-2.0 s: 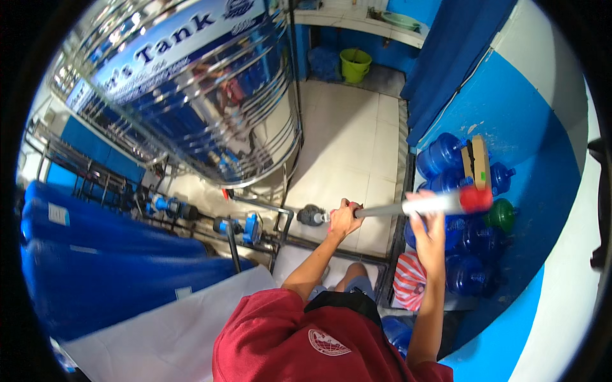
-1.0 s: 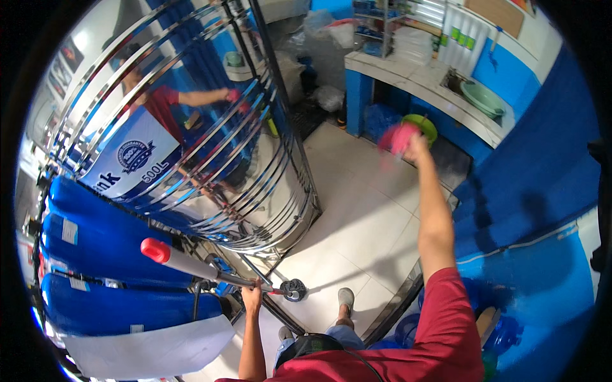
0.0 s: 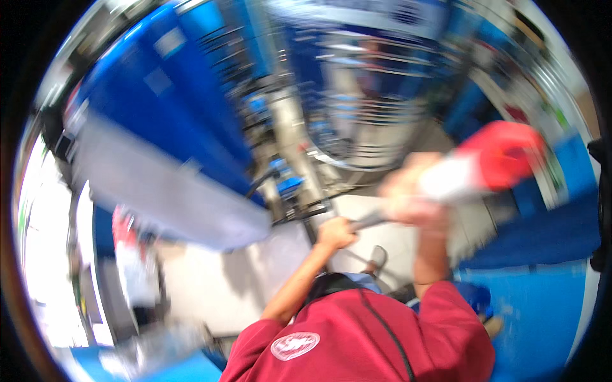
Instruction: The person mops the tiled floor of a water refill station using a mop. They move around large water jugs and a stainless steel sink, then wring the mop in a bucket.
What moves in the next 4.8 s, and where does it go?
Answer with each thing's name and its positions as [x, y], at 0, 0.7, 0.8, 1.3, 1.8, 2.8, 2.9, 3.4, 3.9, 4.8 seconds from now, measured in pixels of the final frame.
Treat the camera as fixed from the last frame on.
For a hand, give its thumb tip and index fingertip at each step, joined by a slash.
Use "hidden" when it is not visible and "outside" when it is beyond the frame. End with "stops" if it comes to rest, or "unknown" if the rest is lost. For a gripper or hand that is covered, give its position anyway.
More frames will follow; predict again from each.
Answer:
mop with grey and red handle: [361, 223] [214, 313] [206, 313] [170, 291] [134, 292] [112, 242] [115, 236] [106, 223] [107, 220] [120, 187]
left hand: [354, 235]/[349, 229] [240, 302]/[235, 300] [230, 301]/[226, 299] [194, 286]/[191, 288] [151, 285]/[147, 289] [135, 231]/[135, 237] [136, 231]/[137, 234] [130, 226]/[129, 226] [132, 227]/[133, 229] [140, 191]/[140, 190]
right hand: [416, 231]/[417, 194] [206, 331]/[209, 324] [204, 335]/[205, 324] [156, 300]/[159, 296] [121, 290]/[125, 289] [94, 244]/[99, 244] [101, 243]/[105, 243] [87, 219]/[91, 220] [71, 218]/[74, 218] [97, 208]/[102, 199]

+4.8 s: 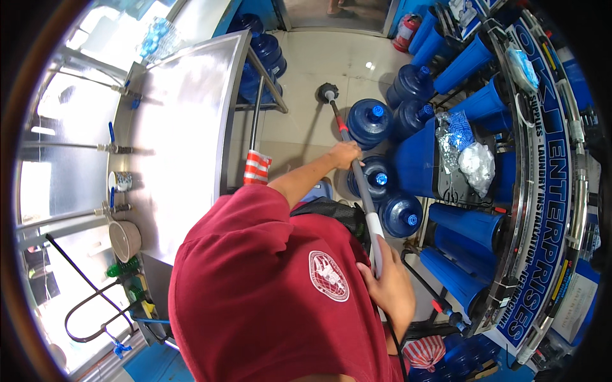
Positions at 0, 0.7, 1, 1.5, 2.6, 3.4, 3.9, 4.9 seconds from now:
mop with grey and red handle: [353, 160] [348, 73] [351, 45] [355, 94] [365, 86] [359, 61] [351, 36] [372, 78]
left hand: [361, 166]/[354, 160] [350, 90]/[352, 84] [360, 66]/[359, 61] [357, 123]/[360, 119] [367, 118]/[371, 114] [364, 88]/[366, 84] [352, 79]/[355, 64] [374, 99]/[378, 95]
right hand: [366, 261]/[384, 239] [347, 115]/[362, 104] [368, 100]/[388, 80] [368, 129]/[389, 121] [362, 126]/[386, 121] [362, 105]/[386, 92] [352, 80]/[365, 80] [368, 106]/[382, 107]

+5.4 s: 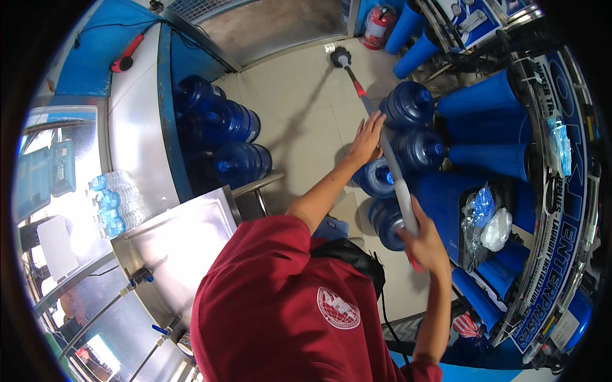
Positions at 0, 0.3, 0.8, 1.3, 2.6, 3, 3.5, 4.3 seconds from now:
mop with grey and red handle: [374, 117] [375, 189] [345, 110] [370, 192] [334, 290] [331, 281] [327, 263] [388, 319]
left hand: [382, 143]/[384, 121] [379, 190]/[379, 185] [346, 149]/[353, 126] [362, 181]/[367, 175] [320, 268]/[318, 263] [325, 256]/[322, 253] [325, 234]/[325, 232] [375, 274]/[372, 269]
right hand: [401, 233]/[413, 200] [406, 307]/[420, 270] [357, 194]/[369, 168] [386, 311]/[402, 281] [397, 344]/[394, 320] [402, 343]/[405, 328] [388, 355]/[396, 338] outside

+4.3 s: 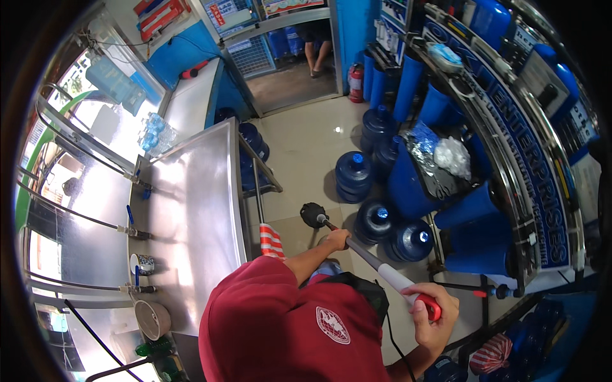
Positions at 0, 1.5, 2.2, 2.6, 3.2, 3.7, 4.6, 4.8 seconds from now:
mop with grey and red handle: [352, 244] [335, 253] [332, 237] [303, 258] [320, 256] [412, 332] [331, 372] [364, 348]
left hand: [350, 246]/[347, 241] [341, 249]/[335, 246] [323, 237]/[321, 232] [327, 247]/[329, 249] [340, 253]/[325, 248] [491, 342]/[491, 317] outside [372, 365]/[371, 367]
right hand: [412, 304]/[411, 291] [425, 254]/[417, 248] [445, 186]/[436, 184] [456, 247]/[455, 244] [335, 264]/[343, 269] [433, 308]/[434, 313] [333, 353]/[333, 349] [353, 351]/[348, 342]

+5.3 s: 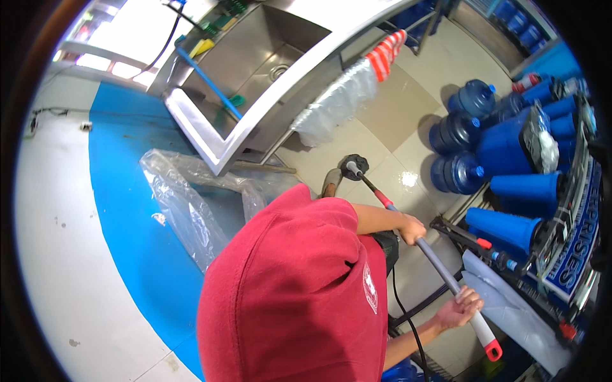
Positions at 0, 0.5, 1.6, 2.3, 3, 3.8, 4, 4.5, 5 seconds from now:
mop with grey and red handle: [406, 225] [376, 186] [449, 256] [423, 248] [369, 205] [386, 233] [409, 247] [384, 182] [383, 186]
left hand: [412, 243]/[412, 241] [375, 188]/[372, 184] [441, 270]/[445, 266] [415, 250]/[412, 244] [364, 208]/[363, 205] [385, 253]/[387, 248] [407, 265]/[408, 262] [381, 189]/[379, 186] [380, 186]/[376, 181]
right hand: [476, 303]/[469, 305] [410, 243]/[411, 250] [459, 341]/[458, 344] [467, 374]/[460, 367] [476, 348]/[456, 355] unknown

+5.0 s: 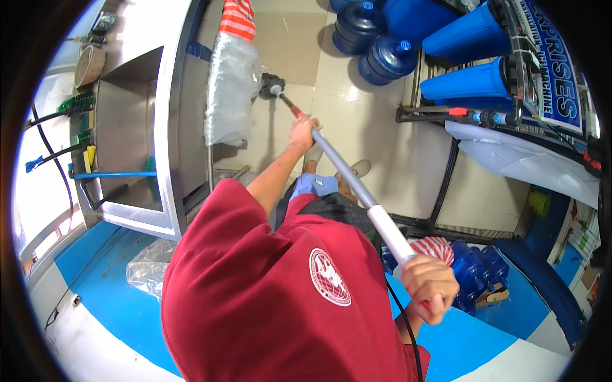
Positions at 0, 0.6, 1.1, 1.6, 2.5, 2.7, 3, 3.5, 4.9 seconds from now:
mop with grey and red handle: [316, 135] [405, 169] [379, 160] [341, 152] [352, 136] [322, 120] [297, 112] [306, 169] [526, 275]
left hand: [320, 128]/[314, 125] [409, 177]/[405, 172] [375, 165]/[375, 161] [336, 158]/[336, 153] [355, 143]/[354, 139] [327, 124]/[324, 122] [297, 116]/[296, 111] [304, 173]/[304, 166] [495, 251]/[495, 243]
right hand: [434, 299]/[422, 302] outside [520, 295]/[501, 310] [521, 302]/[503, 312] [513, 278]/[491, 291] [493, 235]/[472, 249] [469, 174]/[453, 193] [493, 204]/[482, 226] outside

